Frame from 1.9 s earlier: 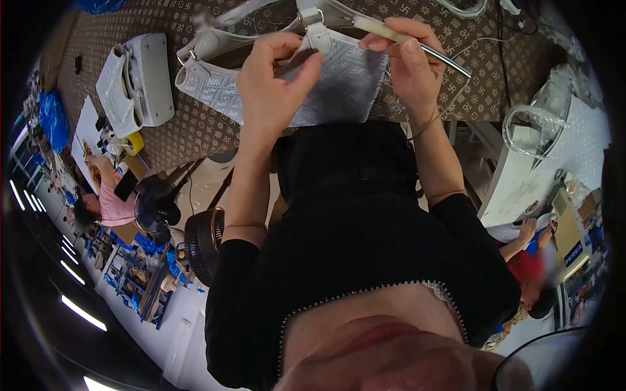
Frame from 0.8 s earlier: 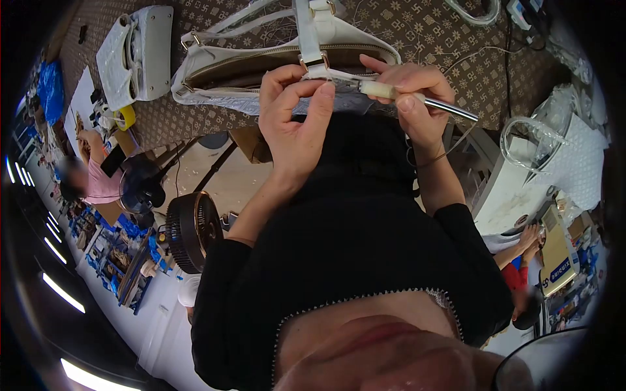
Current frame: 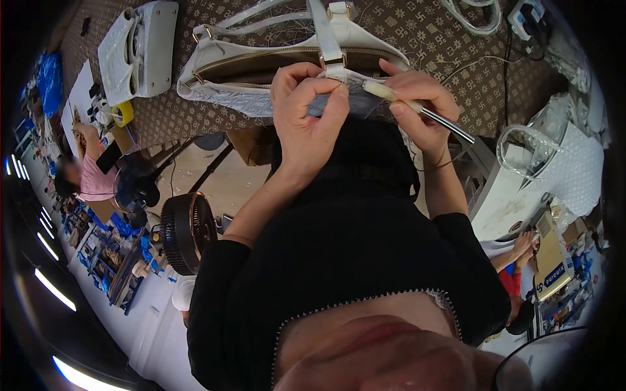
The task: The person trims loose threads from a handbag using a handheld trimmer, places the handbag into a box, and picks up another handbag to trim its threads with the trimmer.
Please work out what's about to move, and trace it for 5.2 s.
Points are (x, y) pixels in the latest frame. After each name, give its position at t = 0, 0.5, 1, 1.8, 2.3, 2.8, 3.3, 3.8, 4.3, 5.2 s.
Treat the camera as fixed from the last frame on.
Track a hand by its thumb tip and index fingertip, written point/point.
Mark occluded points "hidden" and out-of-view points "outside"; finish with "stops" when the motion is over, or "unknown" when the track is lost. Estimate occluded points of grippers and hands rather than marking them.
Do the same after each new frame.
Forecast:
corded pen-shaped thread trimmer: (416, 109) (411, 109) (408, 110) (409, 109) (413, 108) (398, 116) (396, 114) stops
right hand: (389, 105)/(396, 92) (381, 106)/(384, 92) (377, 106)/(383, 91) (379, 105)/(384, 93) (384, 105)/(388, 94) (369, 110)/(375, 99) (366, 108)/(373, 96) (364, 108)/(370, 94) stops

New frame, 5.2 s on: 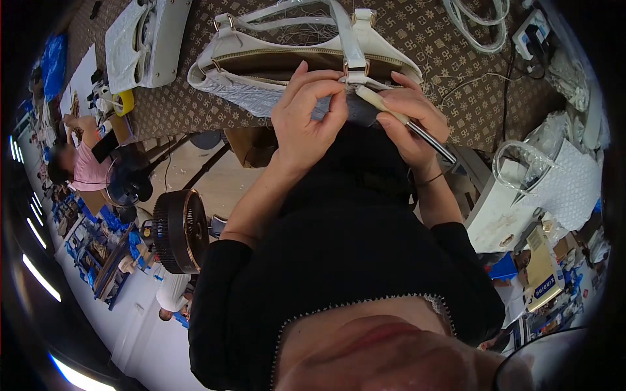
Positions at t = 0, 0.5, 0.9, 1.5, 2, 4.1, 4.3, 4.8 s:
white patterned handbag: (306, 78) (306, 79) (299, 82) (292, 91) (269, 89) (263, 99) stops
corded pen-shaped thread trimmer: (406, 122) (406, 123) (411, 123) (433, 116) (300, 106) (284, 122) stops
left hand: (340, 92)/(339, 85) (340, 92)/(339, 87) (336, 97)/(332, 87) (221, 82)/(205, 68) (242, 101)/(229, 98) (241, 117)/(234, 115) stops
right hand: (378, 115)/(383, 101) (375, 115)/(383, 102) (384, 115)/(390, 105) (408, 107)/(411, 94) (275, 107)/(270, 92) (263, 128)/(254, 111) stops

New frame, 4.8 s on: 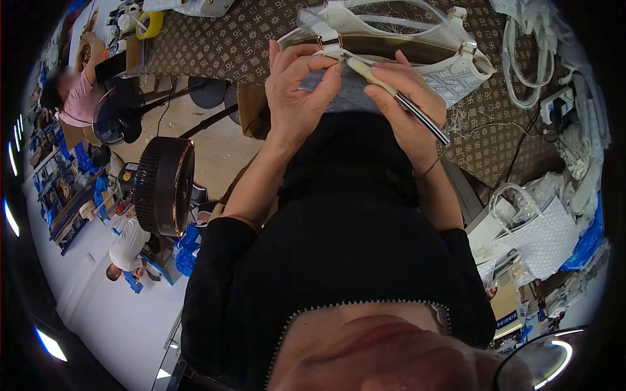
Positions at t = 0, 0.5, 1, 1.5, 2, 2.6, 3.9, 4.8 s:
corded pen-shaped thread trimmer: (397, 96) (394, 102) (388, 99) (384, 96) (384, 97) (383, 97) (383, 96) (388, 98)
left hand: (338, 72)/(332, 66) (321, 62)/(314, 56) (317, 60)/(313, 56) (321, 66)/(318, 63) (320, 67)/(318, 64) (322, 68)/(319, 64) (323, 70)/(318, 67) (317, 62)/(292, 9)
right hand: (368, 90)/(372, 71) (362, 97)/(367, 79) (354, 94)/(359, 76) (351, 93)/(357, 73) (351, 95)/(355, 74) (350, 94)/(354, 74) (350, 95)/(354, 74) (359, 95)/(364, 76)

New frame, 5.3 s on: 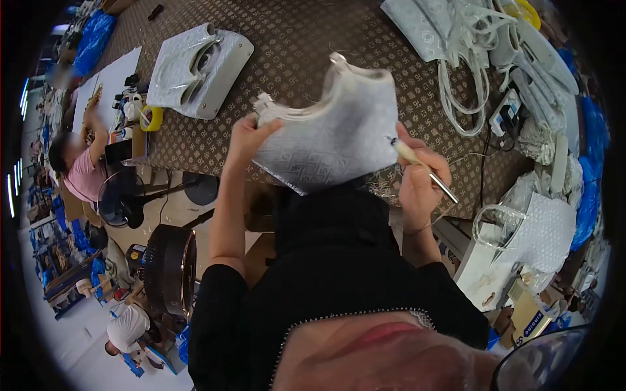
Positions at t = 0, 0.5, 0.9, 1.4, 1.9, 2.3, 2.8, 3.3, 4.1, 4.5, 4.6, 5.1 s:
white patterned handbag: (333, 132) (288, 118) (255, 109) (344, 148) (355, 141) (367, 161) (367, 160) (368, 161) (372, 161) (365, 160) stops
corded pen-shaped thread trimmer: (424, 168) (461, 153) (455, 146) (425, 110) (419, 131) (414, 135) (417, 134) hidden hidden hidden (433, 175) (421, 186)
right hand: (415, 169)/(413, 151) (458, 146)/(457, 129) (454, 140)/(453, 120) (415, 98)/(413, 89) (402, 120)/(403, 112) (400, 125)/(399, 116) (403, 131)/(401, 119) unknown

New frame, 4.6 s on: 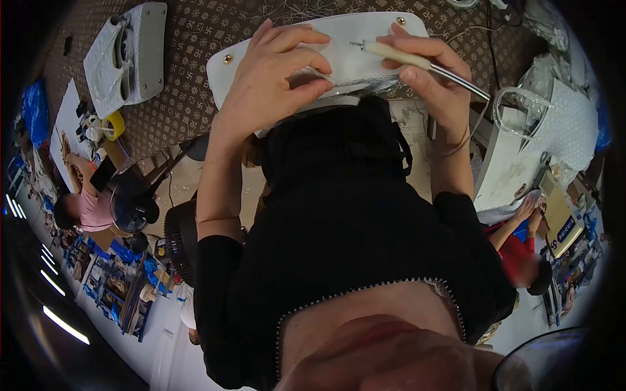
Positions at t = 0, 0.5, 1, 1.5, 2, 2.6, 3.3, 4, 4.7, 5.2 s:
corded pen-shaped thread trimmer: (426, 65) (413, 83) (409, 78) (407, 78) (407, 78) (407, 79) (401, 77) (393, 75) stops
left hand: (324, 84)/(322, 73) (329, 82)/(324, 78) (331, 78)/(322, 76) (328, 77)/(319, 76) (324, 76)/(317, 71) (320, 74)/(315, 66) (291, 68)/(286, 56) (284, 68)/(279, 52) (281, 67)/(273, 49) (277, 68)/(268, 47)
right hand: (404, 64)/(395, 45) (382, 85)/(380, 74) (382, 82)/(377, 72) (379, 83)/(373, 74) (377, 82)/(373, 71) (379, 83)/(373, 73) (371, 83)/(365, 70) (365, 84)/(360, 70) stops

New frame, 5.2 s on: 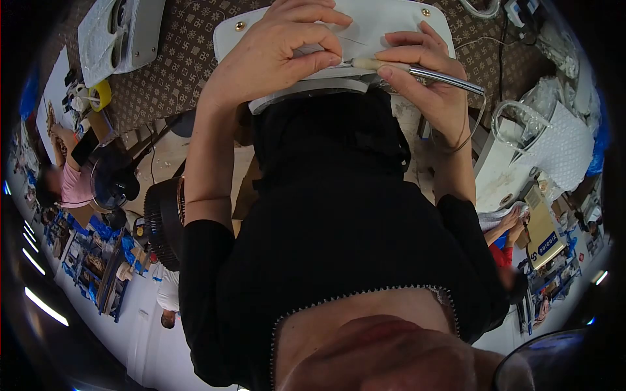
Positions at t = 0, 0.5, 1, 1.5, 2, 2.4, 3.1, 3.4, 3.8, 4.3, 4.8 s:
white patterned handbag: (334, 47) (328, 45) (221, 17) (219, 27) (102, 82) (186, 66) (295, 243) (270, 236) (270, 236) (270, 236) hidden
corded pen-shaped thread trimmer: (417, 71) (448, 60) (520, 65) (544, 60) (513, 16) outside outside outside outside outside (541, 42)
white patterned handbag: (103, 36) (103, 36) (103, 36) (103, 36) (103, 36) (103, 36) (103, 36) (103, 36) (103, 36) (99, 34) (170, 8)
left hand: (289, 44)/(282, 21) (305, 42)/(294, 15) (155, 40)/(152, 24) (155, 81)/(160, 65) (76, 166)/(78, 147) (170, 200)/(169, 173) (315, 274)/(311, 266) (265, 193)/(263, 187) (150, 71)/(135, 78) (108, 68)/(97, 72) (67, 111)/(72, 88)
right hand: (384, 75)/(381, 60) (431, 56)/(418, 34) (524, 63)/(512, 36) (549, 64)/(541, 41) (525, 21)/(509, 3) unknown

